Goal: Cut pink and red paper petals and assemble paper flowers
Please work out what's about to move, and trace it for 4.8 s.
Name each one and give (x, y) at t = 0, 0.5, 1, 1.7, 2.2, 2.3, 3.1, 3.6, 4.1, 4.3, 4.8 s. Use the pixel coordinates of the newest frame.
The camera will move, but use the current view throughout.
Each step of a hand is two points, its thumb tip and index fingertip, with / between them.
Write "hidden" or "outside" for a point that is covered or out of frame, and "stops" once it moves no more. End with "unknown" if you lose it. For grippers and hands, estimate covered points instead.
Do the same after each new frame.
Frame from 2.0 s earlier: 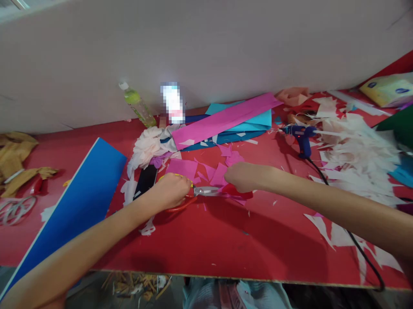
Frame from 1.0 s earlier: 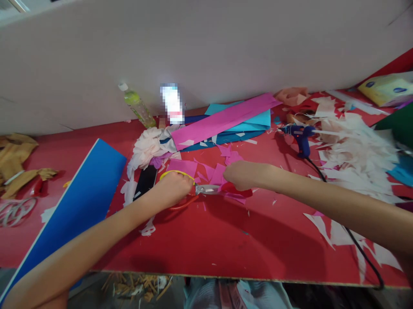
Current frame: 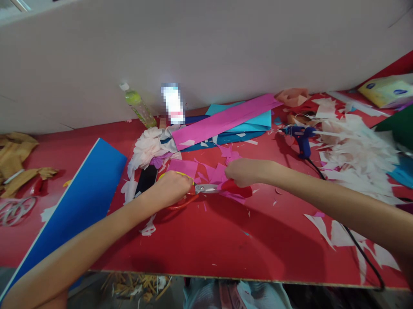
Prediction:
scissors with yellow and orange handles: (196, 189) (195, 188) (193, 186) (199, 182) (200, 184) (200, 184) (192, 174) stops
red paper petal: (236, 189) (236, 187) (238, 185) (232, 191) (229, 192) (229, 192) (230, 193) (225, 196) (219, 191) stops
left hand: (182, 185)/(184, 189) (183, 183)/(184, 188) (181, 183)/(184, 185) (191, 192)/(193, 190) (195, 194)/(196, 193) (195, 194)/(196, 193) (191, 184)/(186, 179) (217, 188)/(218, 190) (210, 180)/(210, 186) stops
right hand: (242, 179)/(240, 184) (240, 179)/(238, 183) (243, 175)/(242, 180) (237, 183)/(247, 184) (233, 184)/(241, 187) (234, 184)/(243, 185) (236, 187)/(244, 186) (231, 189)/(239, 187) (225, 185)/(232, 188) (227, 184)/(228, 189) (227, 186)/(225, 189)

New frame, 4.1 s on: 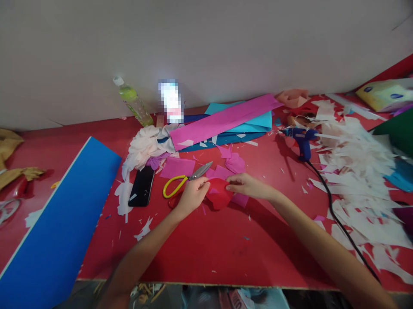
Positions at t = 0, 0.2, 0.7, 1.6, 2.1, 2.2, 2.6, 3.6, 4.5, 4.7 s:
scissors with yellow and orange handles: (189, 179) (189, 179) (189, 179) (189, 179) (189, 179) (189, 179) (191, 179) (203, 186) (201, 190) (201, 190)
red paper petal: (219, 194) (218, 193) (219, 193) (221, 194) (221, 195) (223, 194) (225, 192) (227, 192) stops
left hand: (210, 183)/(210, 189) (209, 182)/(210, 187) (210, 183)/(209, 189) (211, 184)/(206, 191) (209, 184)/(209, 187) (198, 181)/(201, 181) (185, 190)/(180, 184) (192, 199)/(194, 191) (191, 198)/(190, 197) (190, 198)/(190, 196)
right hand: (226, 188)/(233, 192) (228, 187)/(229, 192) (227, 189)/(225, 192) (228, 189)/(229, 194) (230, 189)/(231, 195) (231, 188)/(233, 194) (233, 187)/(237, 193) stops

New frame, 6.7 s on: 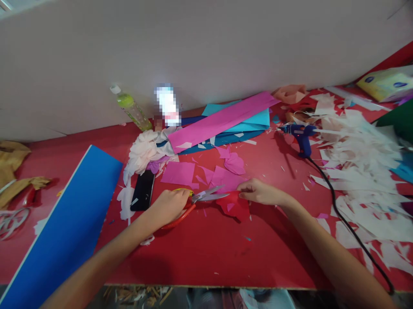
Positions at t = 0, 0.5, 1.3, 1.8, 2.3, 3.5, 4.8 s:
red paper petal: (233, 205) (233, 208) (233, 209) (233, 208) (229, 195) stops
left hand: (186, 201)/(187, 200) (194, 206)/(189, 204) (193, 207)/(188, 206) (190, 206)/(185, 206) (184, 203)/(189, 196) (190, 203)/(194, 196) (187, 205)/(186, 206)
right hand: (241, 196)/(249, 199) (242, 199)/(248, 201) (243, 199)/(249, 200) (242, 199)/(249, 202) (237, 186)/(241, 194) (235, 186)/(238, 194) (235, 190)/(240, 196)

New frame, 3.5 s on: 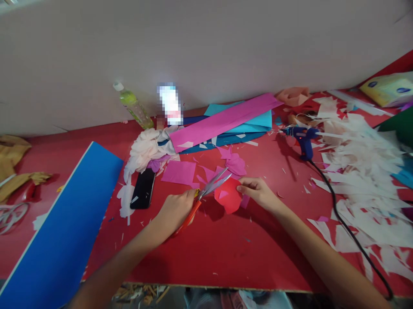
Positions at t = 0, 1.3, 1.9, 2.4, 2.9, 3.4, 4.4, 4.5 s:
scissors with yellow and orange handles: (200, 195) (196, 199) (196, 202) (196, 204) (187, 191) (194, 187) (209, 185) (209, 185)
red paper petal: (228, 195) (229, 198) (232, 201) (231, 203) (230, 187) (247, 165) (238, 177) (238, 177)
left hand: (191, 203)/(195, 196) (187, 204)/(186, 205) (184, 207)/(185, 209) (184, 207)/(184, 208) (181, 198)/(178, 195) (187, 197)/(189, 188) (202, 195)/(206, 187) (202, 195)/(206, 187)
right hand: (236, 187)/(239, 195) (236, 190)/(240, 197) (237, 193)/(245, 199) (237, 195)/(243, 201) (240, 182)/(244, 189) (259, 170)/(254, 169) (246, 179)/(244, 181) (246, 179)/(243, 182)

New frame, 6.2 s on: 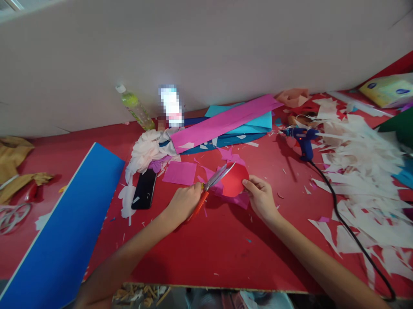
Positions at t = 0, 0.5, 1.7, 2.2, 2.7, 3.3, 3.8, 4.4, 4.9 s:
scissors with yellow and orange handles: (206, 187) (206, 186) (186, 185) stops
red paper petal: (235, 180) (235, 180) (221, 192) (220, 198) (222, 200) (223, 192) (224, 203) (223, 194) (225, 207)
left hand: (198, 194)/(198, 193) (198, 192)/(199, 191) (211, 193)/(209, 193) (218, 196)/(210, 202) (220, 199)/(209, 201) (221, 196)/(215, 199) (219, 205)/(208, 204) (218, 197)/(214, 201) (216, 205)/(211, 207)
right hand: (243, 181)/(241, 184) (242, 182)/(241, 186) (230, 190)/(230, 195) (227, 194)/(223, 190) (227, 190)/(237, 198) (231, 186)/(231, 193) (227, 200)/(226, 206) (227, 191)/(231, 201) (226, 200)/(218, 193)

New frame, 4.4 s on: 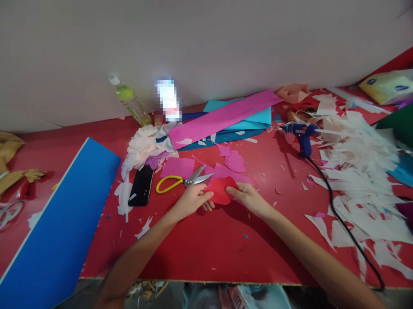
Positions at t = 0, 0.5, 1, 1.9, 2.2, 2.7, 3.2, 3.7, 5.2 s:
red paper petal: (221, 191) (223, 203) (222, 205) (222, 203) (219, 201) (217, 191) (215, 187) (213, 187) (218, 184)
left hand: (216, 194)/(211, 197) (214, 201)/(209, 204) (211, 199)/(205, 201) (212, 196)/(205, 200) (210, 194)/(203, 198) (210, 187)/(207, 192) (217, 194)/(213, 202) (212, 194)/(207, 200) (210, 192)/(206, 199)
right hand: (225, 188)/(228, 197) (224, 196)/(215, 190) (216, 196)/(228, 199) (216, 195)/(226, 198) (213, 193)/(222, 197) (214, 183)/(218, 189) (215, 181)/(216, 184) (215, 193)/(224, 201) (217, 188)/(226, 193)

